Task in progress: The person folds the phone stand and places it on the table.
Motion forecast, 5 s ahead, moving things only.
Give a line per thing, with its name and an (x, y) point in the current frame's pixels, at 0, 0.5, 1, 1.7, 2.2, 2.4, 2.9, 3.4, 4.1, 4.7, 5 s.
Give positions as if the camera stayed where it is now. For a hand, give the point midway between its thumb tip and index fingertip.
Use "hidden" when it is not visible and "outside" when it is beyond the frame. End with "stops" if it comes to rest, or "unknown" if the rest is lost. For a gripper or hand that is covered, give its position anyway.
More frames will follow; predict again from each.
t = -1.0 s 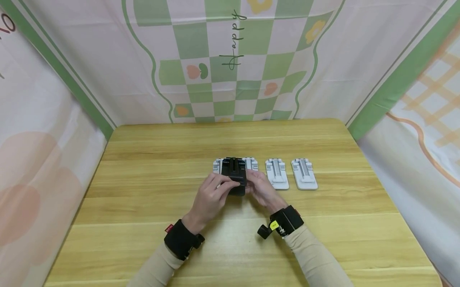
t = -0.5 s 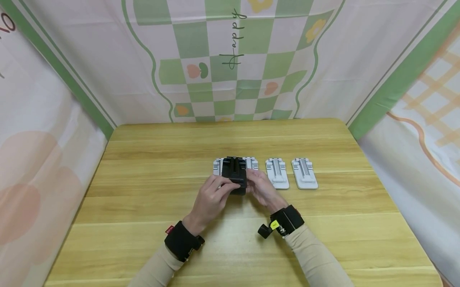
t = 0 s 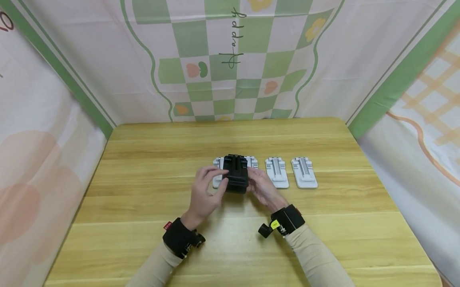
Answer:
black folding phone stand: (235, 173) (235, 174) (234, 175) (232, 177) (233, 176) (233, 176) (233, 177) (232, 177) (228, 176) (204, 167) (199, 169)
left hand: (235, 177) (221, 167) (228, 168) (229, 171) (230, 170) (230, 170) (231, 172) (230, 173) (225, 173) (201, 164) (196, 165)

